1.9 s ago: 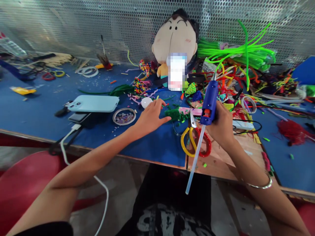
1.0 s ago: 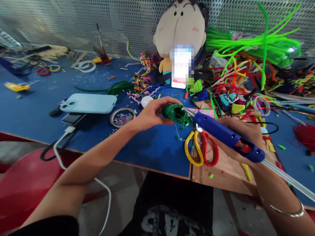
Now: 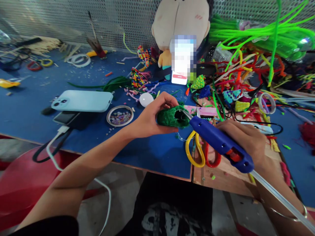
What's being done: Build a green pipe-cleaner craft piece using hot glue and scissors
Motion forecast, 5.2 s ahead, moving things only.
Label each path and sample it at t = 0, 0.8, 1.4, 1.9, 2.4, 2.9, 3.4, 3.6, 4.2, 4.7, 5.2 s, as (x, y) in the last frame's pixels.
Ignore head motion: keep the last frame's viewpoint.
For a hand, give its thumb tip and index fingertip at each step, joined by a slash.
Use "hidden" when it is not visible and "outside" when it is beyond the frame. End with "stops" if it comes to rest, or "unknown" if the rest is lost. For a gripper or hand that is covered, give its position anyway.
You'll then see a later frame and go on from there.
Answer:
blue hot glue gun: (220, 142) (219, 142) (218, 145) (218, 143) (216, 142) (217, 147) (216, 148) (216, 149) (214, 152) (217, 155) (219, 155)
right hand: (218, 133)/(215, 138) (217, 134)/(217, 136) (222, 134)/(218, 138) (222, 131)/(218, 138) (221, 133)/(216, 137) (220, 133)/(213, 139) (219, 135)/(215, 141) (219, 135)/(215, 143) (217, 136)/(215, 145) (218, 138)/(211, 143) (219, 139)/(213, 143)

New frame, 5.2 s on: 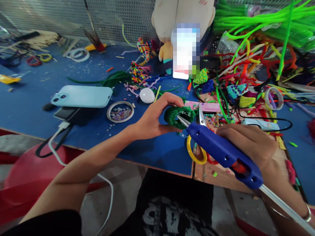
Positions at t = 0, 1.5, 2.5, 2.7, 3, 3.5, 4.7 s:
blue hot glue gun: (223, 153) (224, 153) (219, 147) (224, 137) (200, 118) (178, 118) (175, 123)
dark green woven pipe-cleaner piece: (179, 117) (179, 115) (179, 112) (170, 97) (159, 81) (164, 93) (165, 100)
left hand: (182, 131)/(183, 107) (182, 127)/(185, 107) (181, 121)/(185, 105) (175, 107)/(172, 86) (163, 100)/(156, 70) (166, 103)/(163, 82) (174, 121)/(157, 92)
right hand: (223, 136)/(216, 140) (222, 136)/(213, 138) (225, 142)/(222, 146) (221, 131)/(221, 135) (206, 126)/(202, 117) (187, 123)/(181, 113) (191, 127)/(176, 116)

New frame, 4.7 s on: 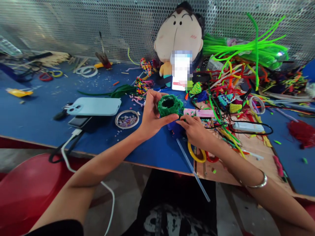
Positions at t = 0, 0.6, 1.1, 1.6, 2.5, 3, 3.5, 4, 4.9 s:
blue hot glue gun: (176, 128) (180, 123) (179, 128) (188, 114) (196, 132) (196, 131) (196, 130) (195, 127) (182, 126)
dark green woven pipe-cleaner piece: (170, 107) (154, 99) (167, 109) (153, 102) (162, 109) (162, 109) (162, 109) (162, 109) (164, 104)
left hand: (178, 123)/(164, 102) (171, 107)/(144, 96) (181, 119)/(167, 100) (170, 105)/(150, 93) (177, 112)/(160, 102) (172, 109)/(160, 104) (179, 114)/(160, 103) (171, 107)/(162, 105) (164, 97)/(168, 97)
right hand: (190, 131)/(176, 122) (190, 124)/(181, 115) (193, 127)/(178, 117) (194, 119)/(190, 110) (199, 127)/(194, 127) (199, 126)/(198, 131) (200, 123)/(202, 132) (199, 122)/(201, 130) (193, 129)/(185, 117)

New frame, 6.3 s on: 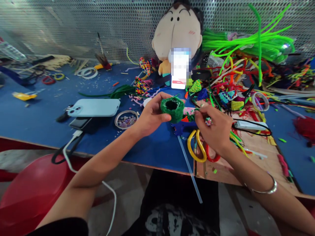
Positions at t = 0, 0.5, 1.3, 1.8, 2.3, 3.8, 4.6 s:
dark green woven pipe-cleaner piece: (172, 109) (178, 112) (183, 114) (183, 115) (183, 116) (181, 119) (182, 119)
left hand: (173, 117)/(171, 101) (173, 116)/(181, 104) (183, 121)/(177, 109) (180, 119)/(178, 109) (179, 117)/(179, 109) (180, 116)/(178, 115) (183, 121)/(181, 113)
right hand: (196, 112)/(194, 116) (180, 123)/(183, 108) (184, 121)/(184, 107) (185, 119)/(185, 109) (184, 119)/(185, 112) (184, 119)/(184, 116) (186, 120)/(185, 118)

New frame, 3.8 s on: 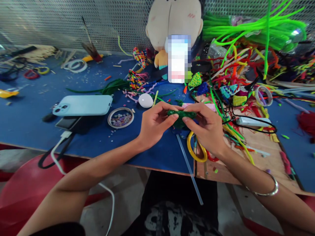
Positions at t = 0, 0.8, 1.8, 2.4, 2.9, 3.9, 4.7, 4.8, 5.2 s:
left hand: (179, 114)/(177, 113) (182, 120)/(181, 111) (180, 117)/(170, 114) (177, 116)/(171, 115) (181, 121)/(183, 115) (178, 120)/(181, 116) (180, 120)/(178, 118) (181, 120)/(179, 118) (184, 123)/(181, 117)
right hand: (184, 118)/(184, 114) (185, 118)/(185, 116) (186, 117)/(185, 115) (187, 118)/(187, 114) (186, 120)/(185, 119) (189, 121)/(186, 121) (189, 121)/(187, 120) (187, 122)/(184, 119) (188, 121)/(182, 120)

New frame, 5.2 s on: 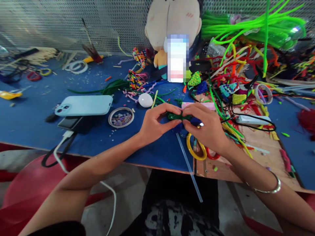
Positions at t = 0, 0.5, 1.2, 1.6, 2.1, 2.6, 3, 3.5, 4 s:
left hand: (183, 121)/(180, 116) (182, 121)/(180, 117) (180, 118)/(178, 113) (180, 117)/(178, 112) (179, 115)/(175, 110) (182, 118)/(179, 113) (182, 119)/(180, 117) (182, 119)/(181, 115) (180, 117)/(180, 113)
right hand: (187, 119)/(181, 119) (189, 118)/(183, 117) (194, 112)/(187, 110) (189, 116)/(184, 111) (203, 109)/(202, 120) (188, 114)/(184, 113) (188, 115)/(185, 116) (188, 115)/(185, 116) (187, 116)/(183, 113)

